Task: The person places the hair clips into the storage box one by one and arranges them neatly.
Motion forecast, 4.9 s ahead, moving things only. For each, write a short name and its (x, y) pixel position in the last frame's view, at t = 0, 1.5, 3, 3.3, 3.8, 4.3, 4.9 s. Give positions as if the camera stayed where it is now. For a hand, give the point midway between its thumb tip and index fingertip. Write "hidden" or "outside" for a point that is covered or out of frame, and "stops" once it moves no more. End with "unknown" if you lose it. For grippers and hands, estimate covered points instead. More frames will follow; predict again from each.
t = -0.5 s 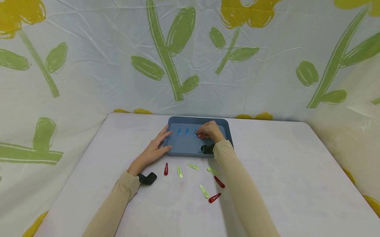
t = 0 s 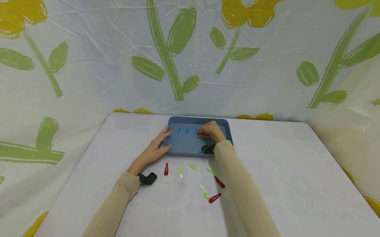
right hand: (198, 133) (201, 128) (214, 153) (213, 160) (216, 166) stops

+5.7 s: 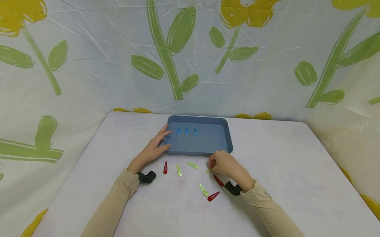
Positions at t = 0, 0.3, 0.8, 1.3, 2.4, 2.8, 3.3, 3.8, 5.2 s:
light green hair clip: (210, 170) (209, 169) (209, 169) (204, 160) (203, 124) (202, 116) (199, 118) (201, 123) (201, 131)
right hand: (213, 171) (212, 171) (211, 168) (204, 159) (204, 121) (203, 114) (201, 116) (201, 122) (201, 129)

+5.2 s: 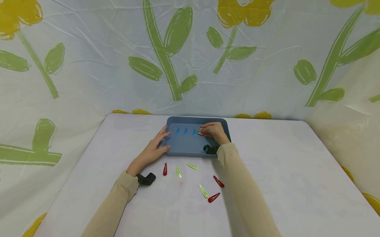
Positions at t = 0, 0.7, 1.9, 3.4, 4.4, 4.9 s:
right hand: (201, 129) (202, 133) (204, 132) (198, 151) (214, 194) (215, 198)

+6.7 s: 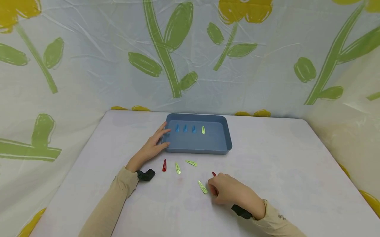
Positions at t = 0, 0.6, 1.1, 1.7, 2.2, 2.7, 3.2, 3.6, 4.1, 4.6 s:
red hair clip: hidden (223, 200) (220, 199) (217, 196) (216, 192) (212, 186) (205, 171) (202, 162) (203, 148) (208, 134)
right hand: (218, 197) (218, 197) (217, 196) (214, 192) (212, 188) (210, 184) (203, 170) (201, 159) (203, 145) (208, 131)

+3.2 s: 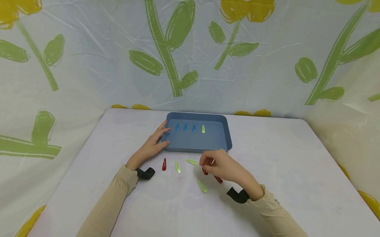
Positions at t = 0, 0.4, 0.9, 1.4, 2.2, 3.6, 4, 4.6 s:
red hair clip: (205, 170) (202, 161) (203, 147) (209, 133) (214, 125) (214, 124) (213, 124) (210, 128)
right hand: (203, 169) (201, 158) (204, 144) (208, 130) (214, 122) (214, 120) (214, 121) (211, 126)

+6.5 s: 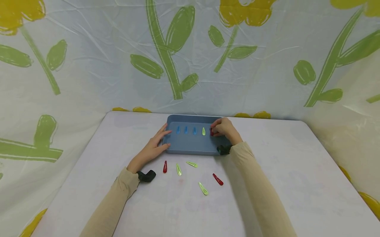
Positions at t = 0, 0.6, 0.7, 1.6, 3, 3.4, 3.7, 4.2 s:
red hair clip: (218, 180) (218, 180) (218, 180) (218, 180) (215, 182) (215, 177) (212, 177) (209, 171)
right hand: (213, 129) (211, 127) (211, 129) (217, 178) (219, 184) (220, 181) (216, 181) (211, 175)

